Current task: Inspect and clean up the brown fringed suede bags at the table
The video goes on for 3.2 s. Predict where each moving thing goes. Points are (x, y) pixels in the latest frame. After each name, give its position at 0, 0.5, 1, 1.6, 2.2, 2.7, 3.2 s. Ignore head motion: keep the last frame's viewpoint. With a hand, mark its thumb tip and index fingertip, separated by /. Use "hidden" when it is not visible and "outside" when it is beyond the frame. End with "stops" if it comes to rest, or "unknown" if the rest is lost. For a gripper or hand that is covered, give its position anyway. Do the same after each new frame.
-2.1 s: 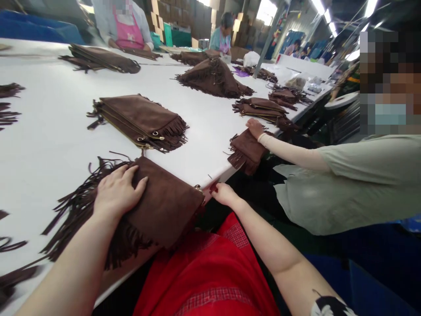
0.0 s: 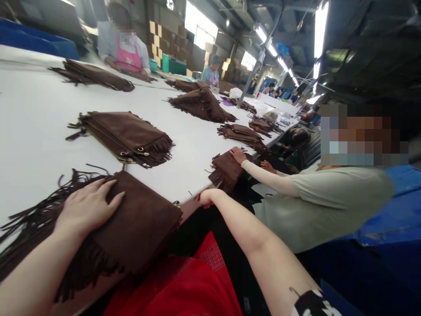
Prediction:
stack of brown fringed suede bags: (128, 219) (126, 217) (114, 234) (126, 222) (120, 215) stops
left hand: (120, 193)/(113, 179) (121, 198)/(113, 184) (104, 195)/(101, 193) (117, 194)/(108, 184) (200, 260)/(202, 227) (206, 250)/(203, 221) (186, 236)/(189, 208)

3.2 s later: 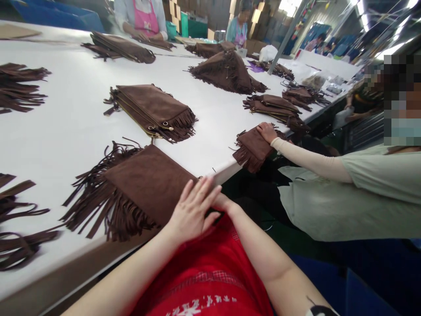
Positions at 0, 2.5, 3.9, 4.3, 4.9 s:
stack of brown fringed suede bags: (153, 183) hidden hidden (160, 201) (160, 193)

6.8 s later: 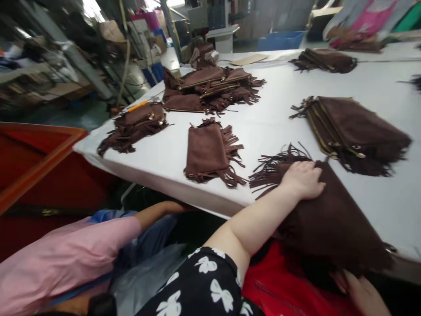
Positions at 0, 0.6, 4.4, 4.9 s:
stack of brown fringed suede bags: (332, 219) (304, 206) (316, 217) (324, 216)

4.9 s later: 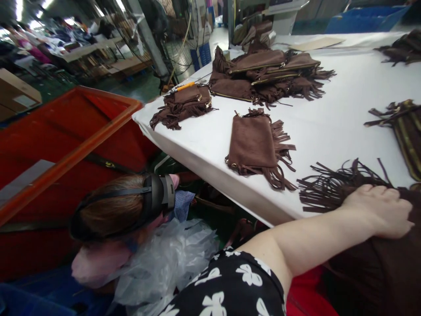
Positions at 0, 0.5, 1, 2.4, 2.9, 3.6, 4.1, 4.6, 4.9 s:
stack of brown fringed suede bags: (388, 259) (393, 253) (393, 253) (415, 281) (405, 278) (379, 259) (373, 254) (362, 247) (354, 241)
left hand: (420, 222)/(407, 210) (227, 220)/(223, 219) (266, 247)/(262, 243) outside outside outside outside outside outside

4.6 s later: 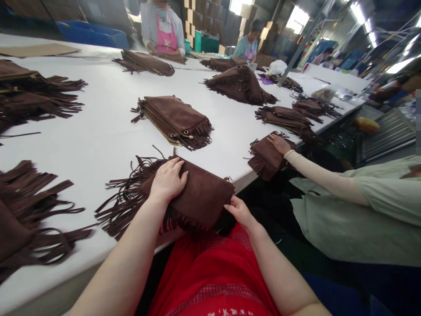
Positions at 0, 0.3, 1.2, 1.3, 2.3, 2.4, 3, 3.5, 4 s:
stack of brown fringed suede bags: (196, 195) (196, 193) (201, 193) (205, 192) (200, 190) (201, 188) (191, 192) (193, 193) (195, 191)
left hand: (187, 171)/(184, 161) (187, 171)/(184, 161) (188, 172)/(184, 163) (188, 172)/(184, 162) (185, 170)/(177, 160) (186, 170)/(175, 159) (160, 187)/(149, 181) (187, 179)/(181, 165) (187, 178)/(180, 166)
right hand: (226, 206)/(223, 200) (236, 206)/(234, 205) (227, 218)/(225, 208) (213, 227)/(212, 214) (216, 224)/(215, 226) (222, 221)/(221, 225) (219, 205)/(214, 201) (227, 210)/(223, 201) (211, 209)/(208, 200)

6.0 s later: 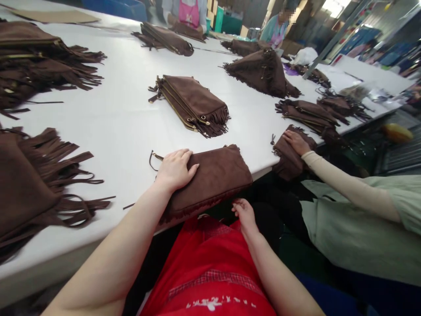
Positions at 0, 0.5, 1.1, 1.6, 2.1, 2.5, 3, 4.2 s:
right hand: (232, 204)/(233, 202) (216, 201)/(217, 206) (220, 208)/(222, 209) (232, 201)/(230, 197) (225, 199)/(226, 204) (233, 209)/(231, 209) (234, 191)/(234, 199) (232, 203)/(230, 208)

